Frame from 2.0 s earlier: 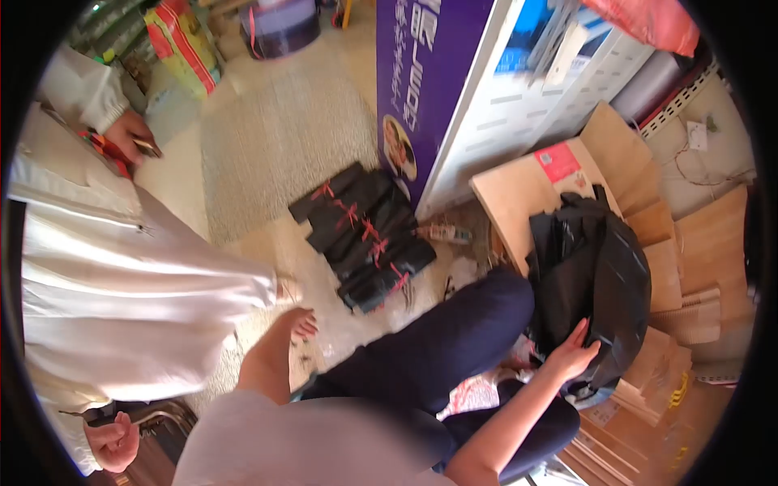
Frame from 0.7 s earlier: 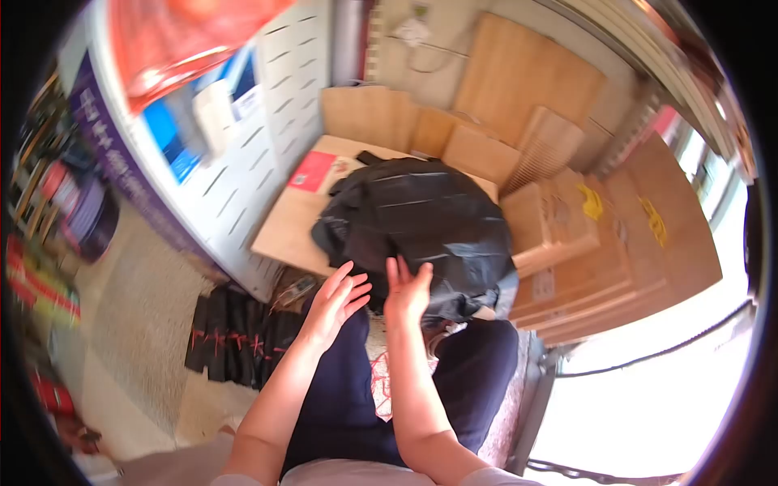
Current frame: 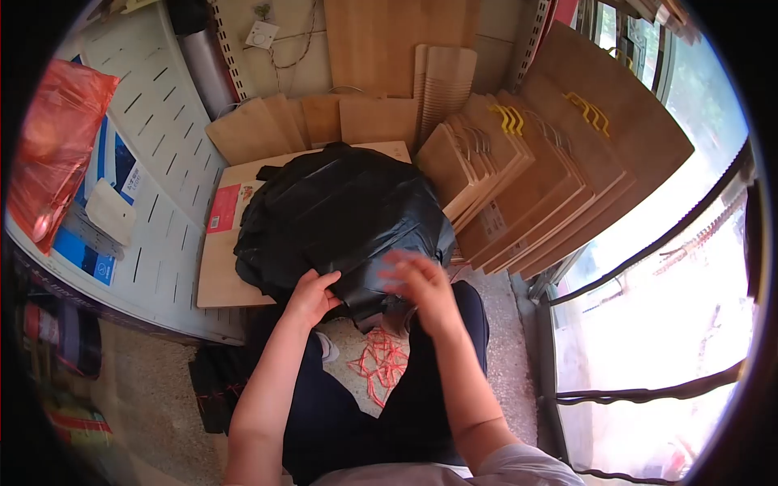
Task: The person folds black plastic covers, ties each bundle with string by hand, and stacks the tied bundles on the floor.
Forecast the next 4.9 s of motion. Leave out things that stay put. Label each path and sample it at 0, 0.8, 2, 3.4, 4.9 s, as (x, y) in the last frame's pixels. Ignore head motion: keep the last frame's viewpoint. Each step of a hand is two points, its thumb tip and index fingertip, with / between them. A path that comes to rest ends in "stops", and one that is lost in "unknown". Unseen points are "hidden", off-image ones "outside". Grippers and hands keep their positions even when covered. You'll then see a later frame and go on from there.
black plastic cover: (355, 225) (343, 232) (326, 235) (340, 228) (337, 228)
left hand: (339, 271)/(338, 268) (280, 289)/(279, 290) (297, 291)/(303, 285) (310, 266)/(276, 261) (294, 250)/(290, 257)
right hand: (402, 265)/(391, 256) (423, 277)/(432, 276) (406, 250)/(399, 251) (393, 264)/(397, 254) (398, 237)/(399, 232)

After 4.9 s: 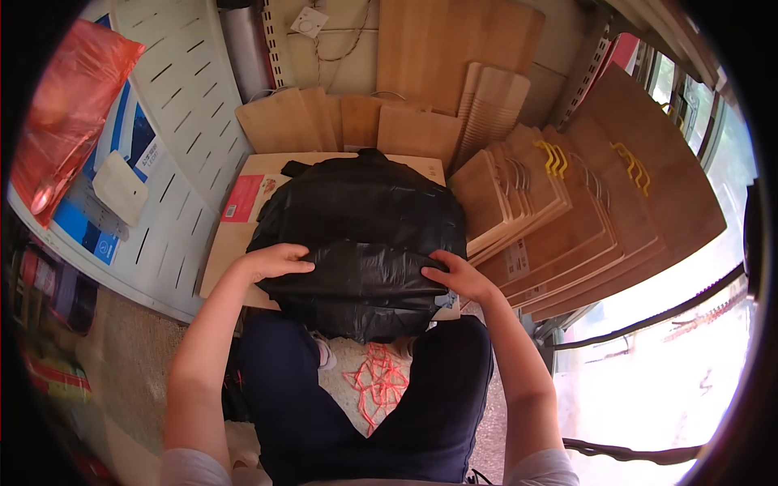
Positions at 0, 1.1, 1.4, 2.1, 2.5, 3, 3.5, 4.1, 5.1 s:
black plastic cover: (362, 249) (368, 252) (371, 251) (358, 230) (358, 232) (360, 251) (368, 268) (361, 275) (368, 242)
left hand: (312, 265)/(307, 270) (363, 294)/(375, 258) (353, 287)/(366, 254) (369, 256)/(362, 234) (401, 246)/(405, 225) (365, 261)/(366, 254) (343, 267)/(346, 242) (320, 298)/(333, 254) (317, 231)/(318, 204)
right hand: (425, 271)/(426, 263) (436, 260)/(448, 263) (450, 232)/(419, 258) (411, 170)/(405, 164) (414, 179)/(413, 170) (416, 221)/(411, 206) (415, 286)/(411, 252) (416, 297)/(404, 259) (415, 242)/(424, 225)

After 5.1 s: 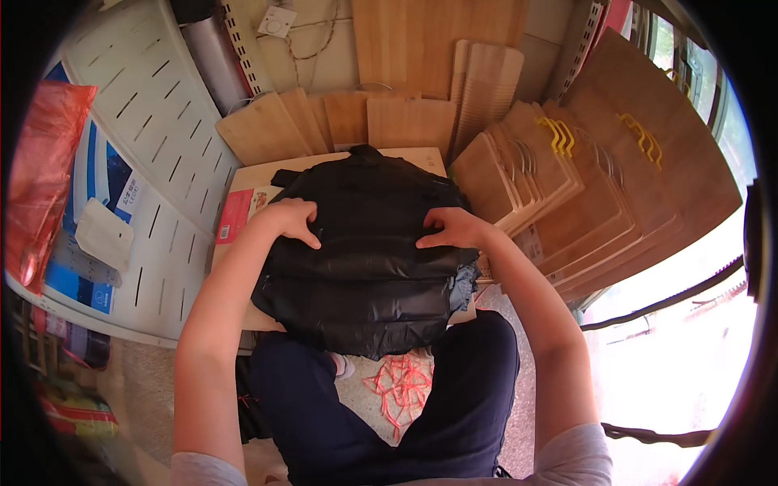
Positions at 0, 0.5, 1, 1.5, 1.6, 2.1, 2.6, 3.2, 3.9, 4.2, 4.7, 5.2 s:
black plastic cover: (370, 253) (377, 263) (379, 272) (371, 258) (368, 256) (357, 242) (360, 254) (336, 237) (343, 267) (350, 270) (383, 293) (383, 293)
red string: hidden hidden hidden (496, 316) (496, 316) (500, 315) (507, 321) (383, 220) (346, 257) (372, 252) (368, 251) (397, 257)
left hand: (313, 248)/(311, 217) (331, 259)/(339, 234) (362, 264)/(355, 249) (352, 254)/(344, 247) (346, 253)/(339, 246) (336, 251)/(326, 245) (340, 255)/(332, 247) (318, 248)/(320, 234) (334, 260)/(317, 260) (340, 268)/(319, 271) (351, 258)/(344, 257) (392, 216)/(395, 201)
right hand: (420, 248)/(428, 225) (425, 256)/(430, 240) (422, 226)/(422, 206) (504, 360)/(502, 361) (487, 370)/(485, 369) (487, 319)/(488, 314) (501, 334)/(501, 332) (429, 249)/(425, 244) (393, 250)/(386, 245) (393, 251)/(391, 251) (383, 257)/(381, 254) (392, 247)/(379, 254)

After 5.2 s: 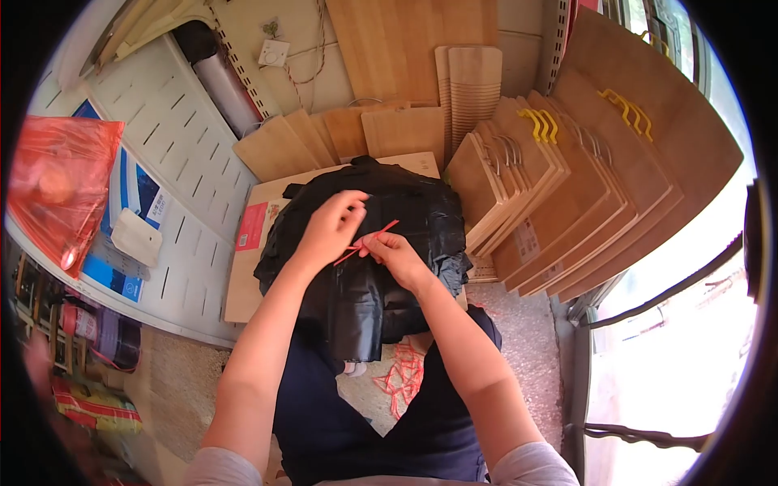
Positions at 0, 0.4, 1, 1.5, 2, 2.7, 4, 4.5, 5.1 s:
black plastic cover: (362, 270) (362, 270) (362, 270) (362, 270) (362, 270) (362, 270) (362, 270) (321, 298) (215, 415)
red string: (361, 244) (345, 264) (351, 272) (346, 274) (355, 260) (348, 259) (355, 281) (298, 312) (211, 408)
left hand: (358, 210)/(362, 198) (351, 252)/(357, 254) (327, 269)/(326, 269) (352, 257)/(353, 265) (348, 268)/(347, 266) (347, 270)/(345, 266) (338, 285)/(325, 275) (329, 311)/(321, 288) (221, 421)/(216, 410)
right hand: (367, 239)/(357, 246) (358, 257)/(355, 250) (379, 273)/(385, 274) (354, 269)/(351, 273) (358, 263)/(355, 267) (357, 269)/(356, 266) (369, 263)/(383, 269) (344, 277)/(350, 276) (337, 306)/(328, 299)

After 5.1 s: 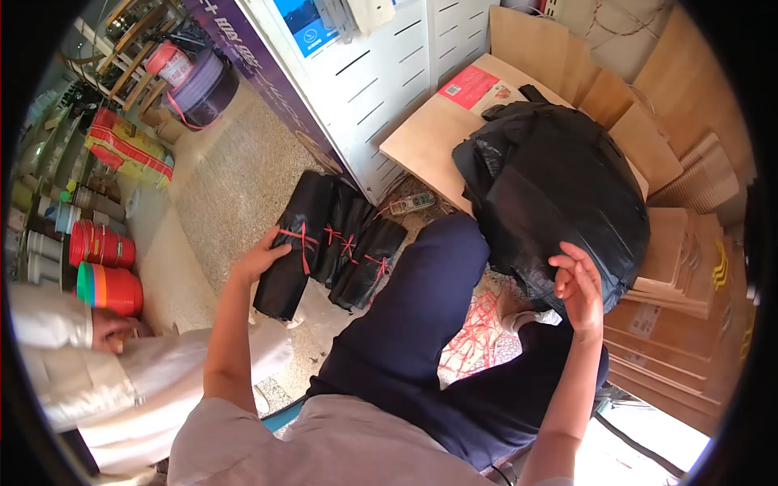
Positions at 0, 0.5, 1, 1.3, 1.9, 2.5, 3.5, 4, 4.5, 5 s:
black plastic cover: (295, 243) (318, 223) (343, 216) stops
red string: (300, 236) (321, 221) (344, 223) stops
black plastic cover: (565, 200) (565, 200) (565, 200) (565, 200) (545, 203) (549, 202) (556, 205) (563, 201) (566, 202) (559, 191)
left hand: (290, 249)/(288, 230) (306, 240)/(297, 219) (385, 215)/(387, 201) (487, 178)/(486, 157) (506, 188)/(510, 194) (544, 258)/(547, 249) (563, 151)/(564, 126) (545, 254)/(585, 249) (536, 232)/(577, 234) (541, 240)/(551, 226)
right hand: (579, 264)/(565, 244) (581, 282)/(571, 266) (618, 324)/(616, 314) (602, 310)/(608, 305) (610, 312)/(601, 306) (579, 305)/(564, 295) (593, 304)/(596, 297) (555, 263)/(549, 248) (616, 320)/(628, 295) (623, 288)/(626, 270)

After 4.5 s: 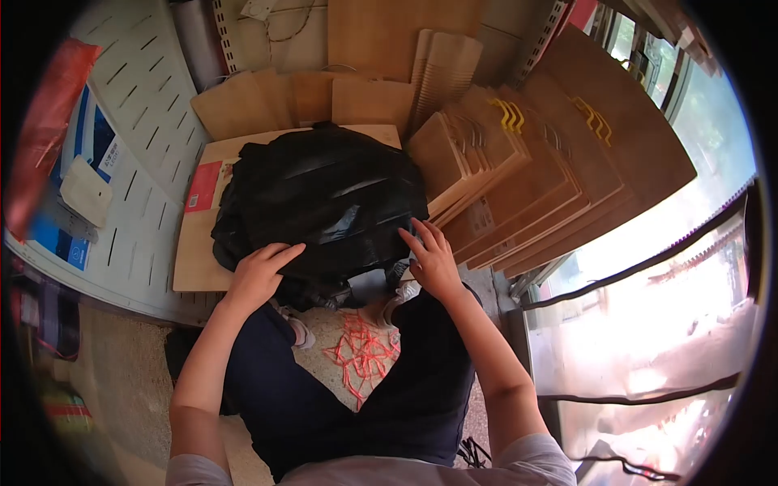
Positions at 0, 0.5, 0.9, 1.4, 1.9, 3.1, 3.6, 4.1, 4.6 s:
black plastic cover: (331, 207) (316, 202) (322, 214) (328, 215) (329, 213) (328, 211) (336, 240) (339, 229) (338, 217)
left hand: (276, 271)/(302, 245) (285, 272)/(286, 255) (296, 248)/(291, 218) (317, 235)/(321, 208) (314, 253)/(322, 229) (242, 200)/(228, 179) (298, 253)/(286, 208) (297, 255)/(308, 216) (282, 227)/(287, 213)
right hand: (420, 257)/(407, 233) (397, 233)/(386, 220) (375, 211)/(379, 195) (410, 185)/(418, 195) (370, 130)/(359, 142) (386, 193)/(371, 181) (376, 251)/(366, 206) (383, 248)/(362, 210) (384, 217)/(377, 204)

